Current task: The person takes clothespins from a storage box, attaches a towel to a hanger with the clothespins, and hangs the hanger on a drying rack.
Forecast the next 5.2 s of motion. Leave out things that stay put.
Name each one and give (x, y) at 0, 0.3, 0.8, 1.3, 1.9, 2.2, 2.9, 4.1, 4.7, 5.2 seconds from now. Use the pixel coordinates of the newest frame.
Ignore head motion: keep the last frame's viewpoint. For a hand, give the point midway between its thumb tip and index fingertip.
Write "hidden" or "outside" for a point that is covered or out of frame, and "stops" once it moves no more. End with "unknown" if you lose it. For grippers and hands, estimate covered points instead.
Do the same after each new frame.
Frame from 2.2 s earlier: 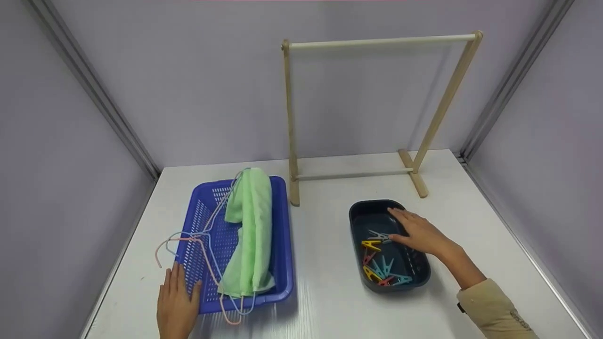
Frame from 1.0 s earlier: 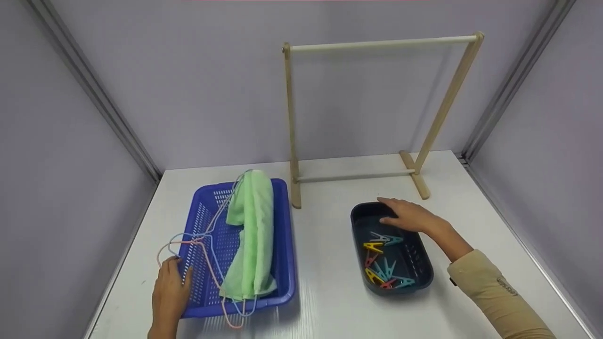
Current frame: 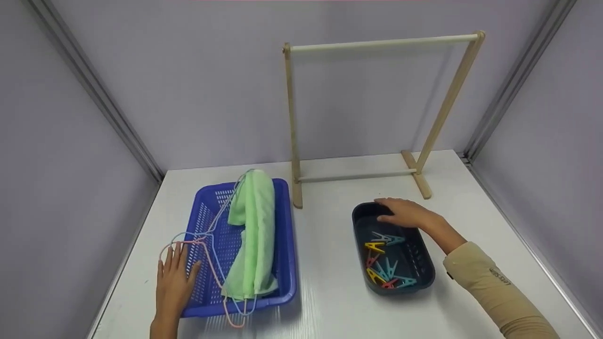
teal clothespin: (396, 240) (396, 240) (396, 240) hidden hidden hidden hidden hidden hidden (395, 224)
right hand: (375, 209) (372, 215) (371, 229) (369, 234) (370, 240) (371, 239) (377, 232) (386, 241) (383, 241) (391, 242)

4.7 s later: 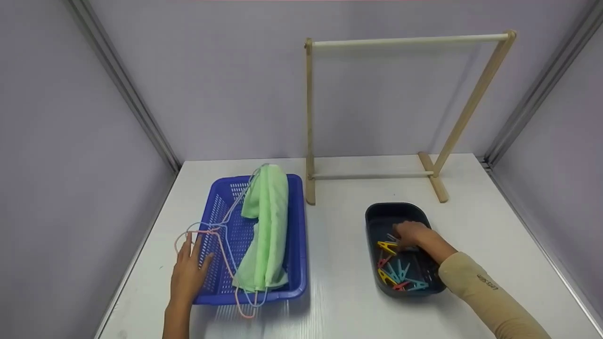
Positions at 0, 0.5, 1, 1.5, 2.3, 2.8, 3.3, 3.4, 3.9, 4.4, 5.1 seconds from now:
light blue wire hanger: (225, 226) (225, 226) (225, 226) (225, 226) (225, 226) (225, 226) (225, 226) (225, 226) (225, 226) (224, 228) (231, 200)

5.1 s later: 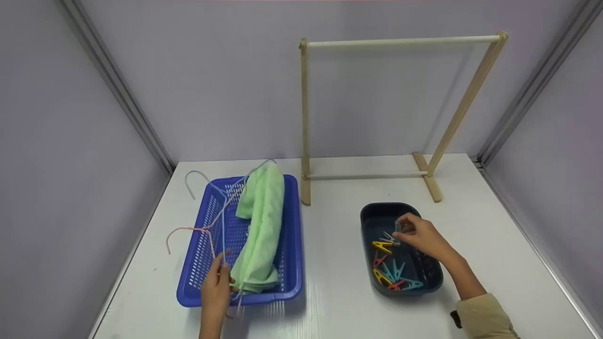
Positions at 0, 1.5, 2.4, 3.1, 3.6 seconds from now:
light blue wire hanger: (226, 202) (238, 189) (239, 186) (248, 186) (248, 181)
light green towel: (264, 228) (253, 233) (254, 234) (255, 232) (249, 230)
left hand: (225, 257) (194, 259) (197, 253) (202, 252) (197, 252)

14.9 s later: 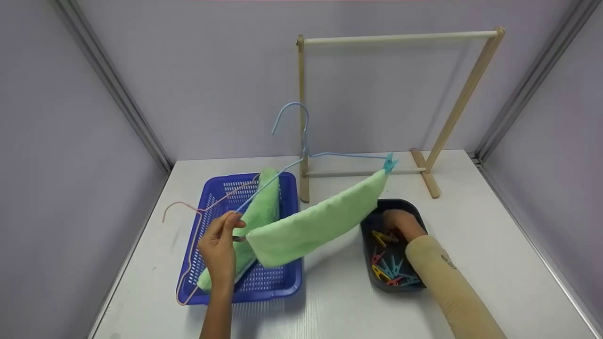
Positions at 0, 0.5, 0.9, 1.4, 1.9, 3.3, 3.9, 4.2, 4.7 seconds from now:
gray clothespin: hidden (391, 228) (390, 224) (390, 218) (391, 221) (394, 217) (396, 216) (397, 213) (394, 209)

